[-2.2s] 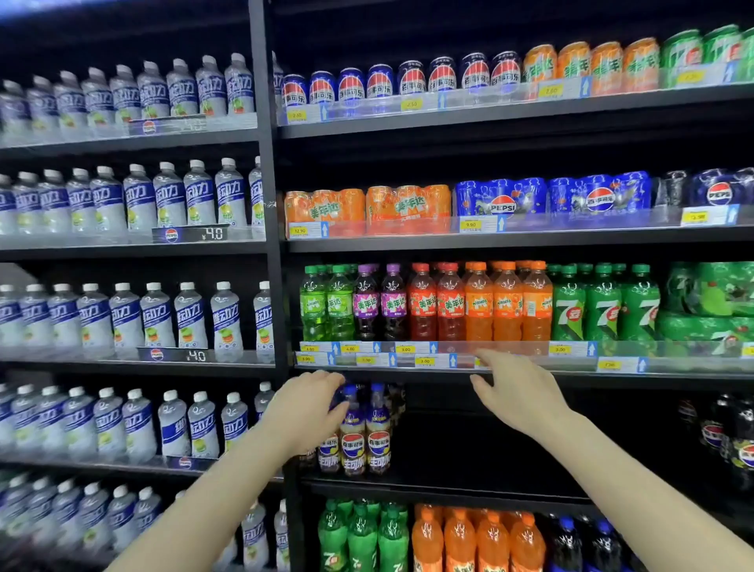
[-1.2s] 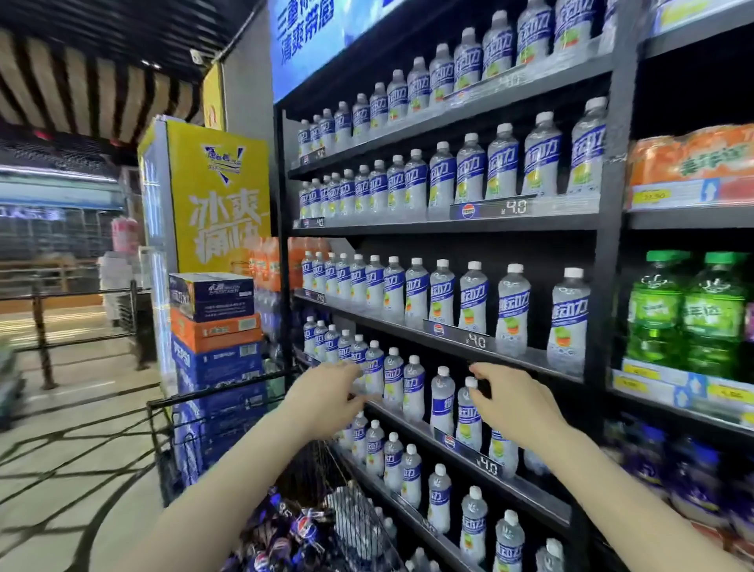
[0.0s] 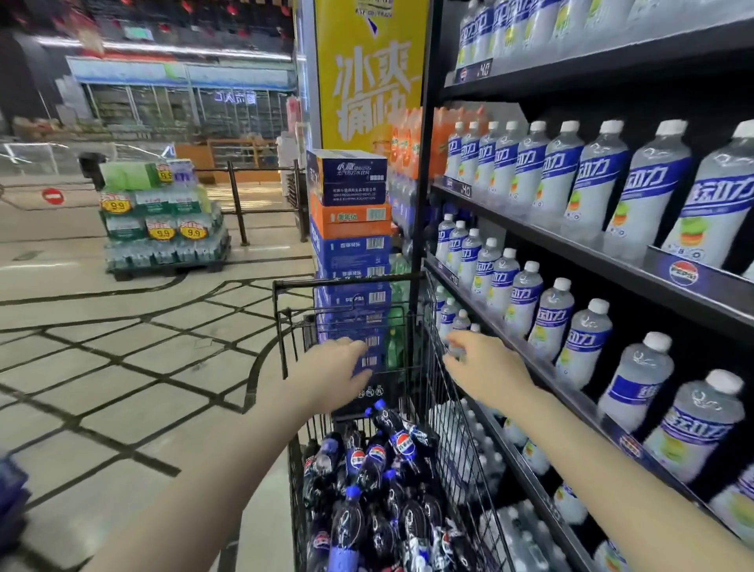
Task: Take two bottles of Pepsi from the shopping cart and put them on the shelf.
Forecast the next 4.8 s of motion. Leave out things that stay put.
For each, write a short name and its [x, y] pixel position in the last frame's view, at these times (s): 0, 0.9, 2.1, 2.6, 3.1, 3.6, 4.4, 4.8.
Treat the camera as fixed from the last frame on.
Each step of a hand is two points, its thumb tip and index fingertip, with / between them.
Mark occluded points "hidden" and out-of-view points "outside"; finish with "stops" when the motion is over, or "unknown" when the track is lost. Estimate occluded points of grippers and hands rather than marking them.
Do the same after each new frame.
blue-capped Pepsi bottle with blue cartoon label: [346, 540] [335, 569] [348, 476] [350, 485] [346, 506] [343, 526] [375, 483] [428, 466]
black-capped Pepsi bottle with black cartoon label: [415, 545] [415, 545] [415, 545] [415, 545] [415, 545] [404, 549] [423, 484] [476, 470]
left hand: [372, 364]/[367, 343] [333, 494]/[332, 477] [377, 524]/[344, 480] [376, 505]/[343, 488] [364, 518]/[347, 501] [358, 533]/[347, 519] [389, 493]/[381, 478] [446, 476]/[442, 465]
right hand: [446, 346]/[443, 327] [337, 546]/[353, 550] [332, 475]/[374, 463] [385, 468]/[399, 490] [401, 552]/[432, 559] [400, 557]/[427, 562] [413, 484]/[434, 499] [473, 471]/[484, 489]

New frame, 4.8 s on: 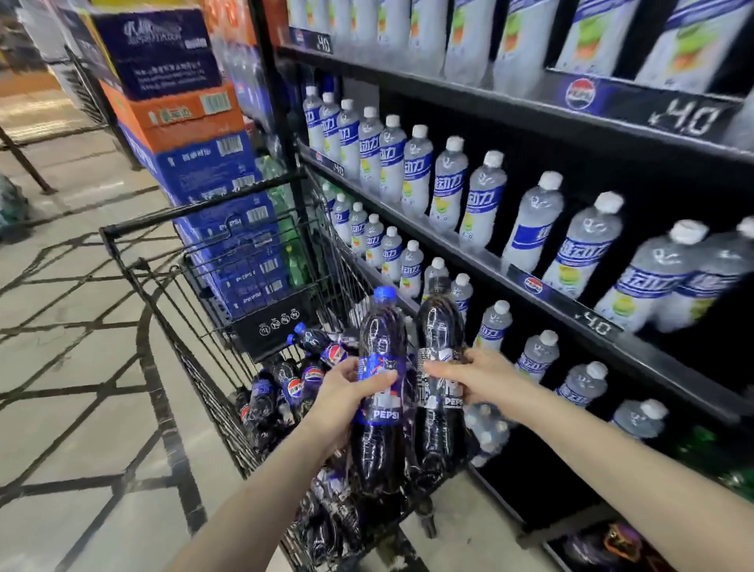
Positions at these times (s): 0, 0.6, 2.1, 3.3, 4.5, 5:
blue-capped Pepsi bottle with blue cartoon label: [381, 387] outside outside outside outside outside
black-capped Pepsi bottle with black cartoon label: [439, 377] outside hidden outside outside outside
left hand: [396, 380]/[387, 368] [735, 483]/[729, 466] outside outside outside outside
right hand: [421, 363]/[434, 375] outside outside outside outside outside

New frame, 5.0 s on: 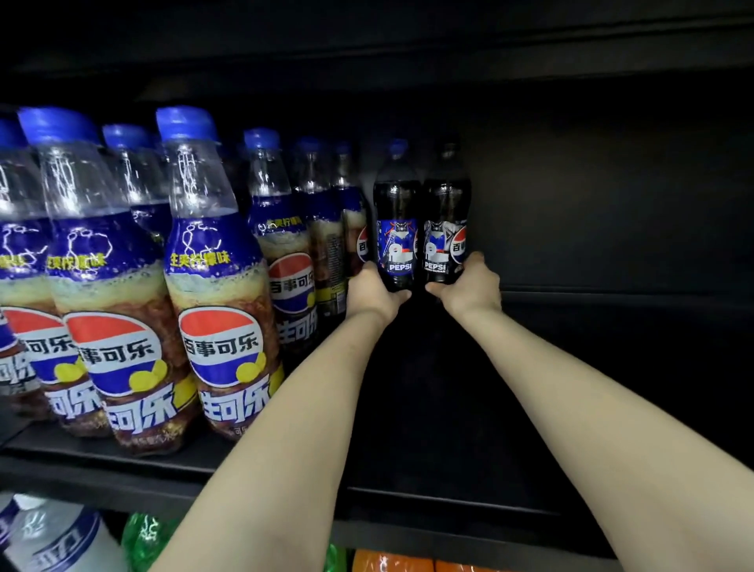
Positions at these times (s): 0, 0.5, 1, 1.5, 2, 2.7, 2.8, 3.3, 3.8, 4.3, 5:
left hand: [407, 291]/[381, 273] [414, 299]/[386, 283] [356, 254]/[348, 233] unknown
right hand: [428, 285]/[459, 265] [439, 281]/[455, 279] [385, 231]/[385, 221] unknown

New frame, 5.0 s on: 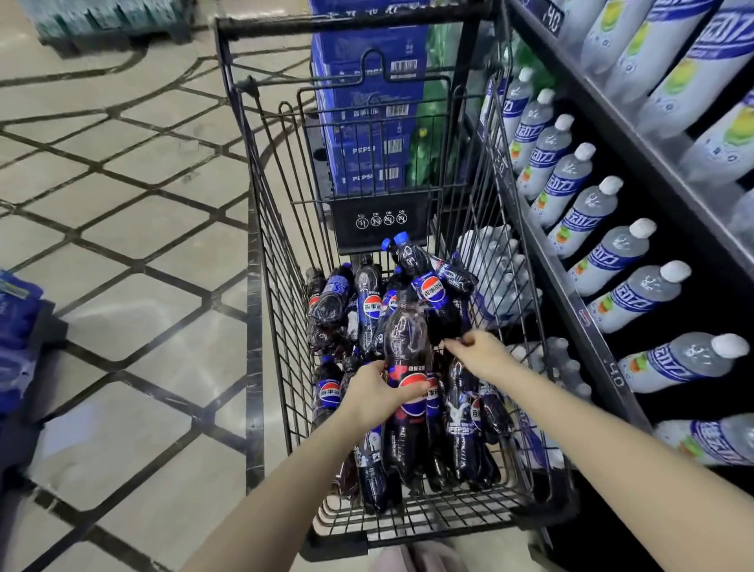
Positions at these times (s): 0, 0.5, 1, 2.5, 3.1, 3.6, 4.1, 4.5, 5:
black-capped Pepsi bottle with pink and black label: [409, 387] [402, 389] [405, 393] [716, 507] hidden hidden hidden hidden hidden
black-capped Pepsi bottle with black and white label: [464, 413] [464, 413] [458, 410] outside hidden hidden hidden hidden hidden
left hand: [428, 388]/[404, 374] [427, 383]/[382, 369] [431, 382]/[388, 377] outside/[744, 514] unknown
right hand: [443, 337]/[459, 346] [453, 393]/[492, 374] [443, 399]/[467, 373] outside unknown

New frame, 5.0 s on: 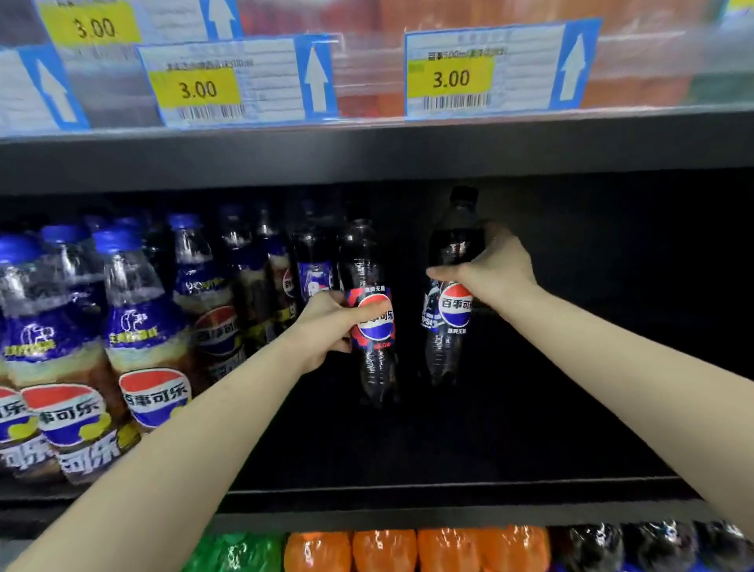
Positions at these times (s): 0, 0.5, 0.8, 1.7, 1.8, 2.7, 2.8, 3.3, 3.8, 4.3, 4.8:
black-capped Pepsi bottle with pink and black label: [372, 316] [388, 301] [386, 298] [399, 279] [399, 276] [393, 274] [393, 274] [393, 274] [393, 274] hidden hidden
black-capped Pepsi bottle with black and white label: [451, 292] [435, 294] [435, 292] [441, 274] [440, 273] [431, 270] [431, 270] [431, 270] [431, 270] hidden hidden
left hand: [390, 305]/[380, 305] [402, 308]/[393, 289] [411, 320]/[374, 283] [401, 323]/[381, 314] [401, 321]/[382, 313] [400, 323]/[382, 316] [394, 320]/[377, 308] [118, 361]/[151, 310] unknown
right hand: [428, 270]/[465, 236] [411, 280]/[451, 230] [412, 305]/[473, 253] [432, 319]/[454, 300] [432, 316]/[453, 298] [431, 319]/[441, 308] [427, 316]/[433, 305] [211, 329]/[237, 290] unknown

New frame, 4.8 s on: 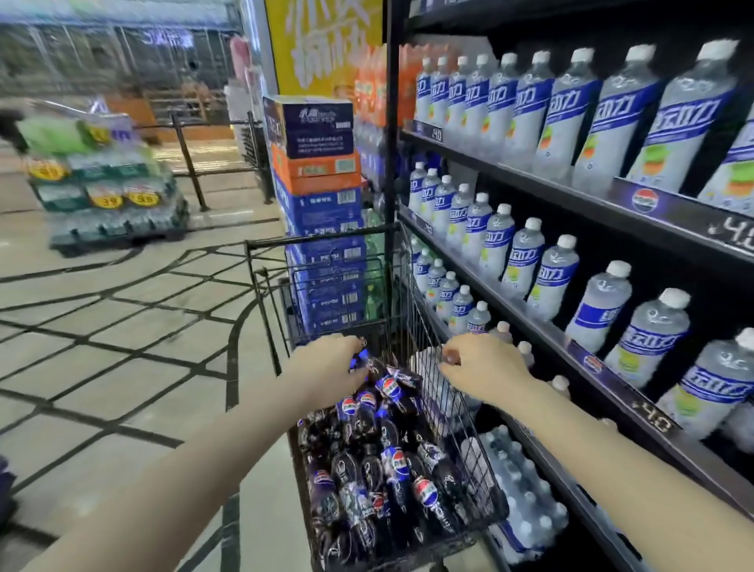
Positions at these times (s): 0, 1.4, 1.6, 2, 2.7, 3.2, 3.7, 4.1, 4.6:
blue-capped Pepsi bottle with blue logo label: [390, 388] [390, 388] [386, 388] [380, 376] [344, 375] [336, 381] [333, 382] [337, 369] [391, 381]
blue-capped Pepsi bottle with blue logo label: [366, 405] [366, 405] [366, 405] [366, 405] [366, 405] [366, 406] [364, 401] [376, 375] [442, 391]
left hand: [367, 363]/[356, 346] [359, 381]/[353, 382] [360, 385]/[355, 386] [367, 374]/[357, 375] [350, 362]/[339, 364] [342, 375]/[331, 375] [340, 371]/[327, 376] [344, 357]/[333, 363] [407, 366]/[392, 369]
right hand: [440, 355]/[453, 364] [379, 396]/[393, 375] [381, 396]/[392, 378] [372, 386]/[383, 371] [355, 372]/[361, 378] [363, 395]/[370, 406] [360, 392]/[367, 399] [371, 364]/[375, 371] [438, 370]/[438, 378]

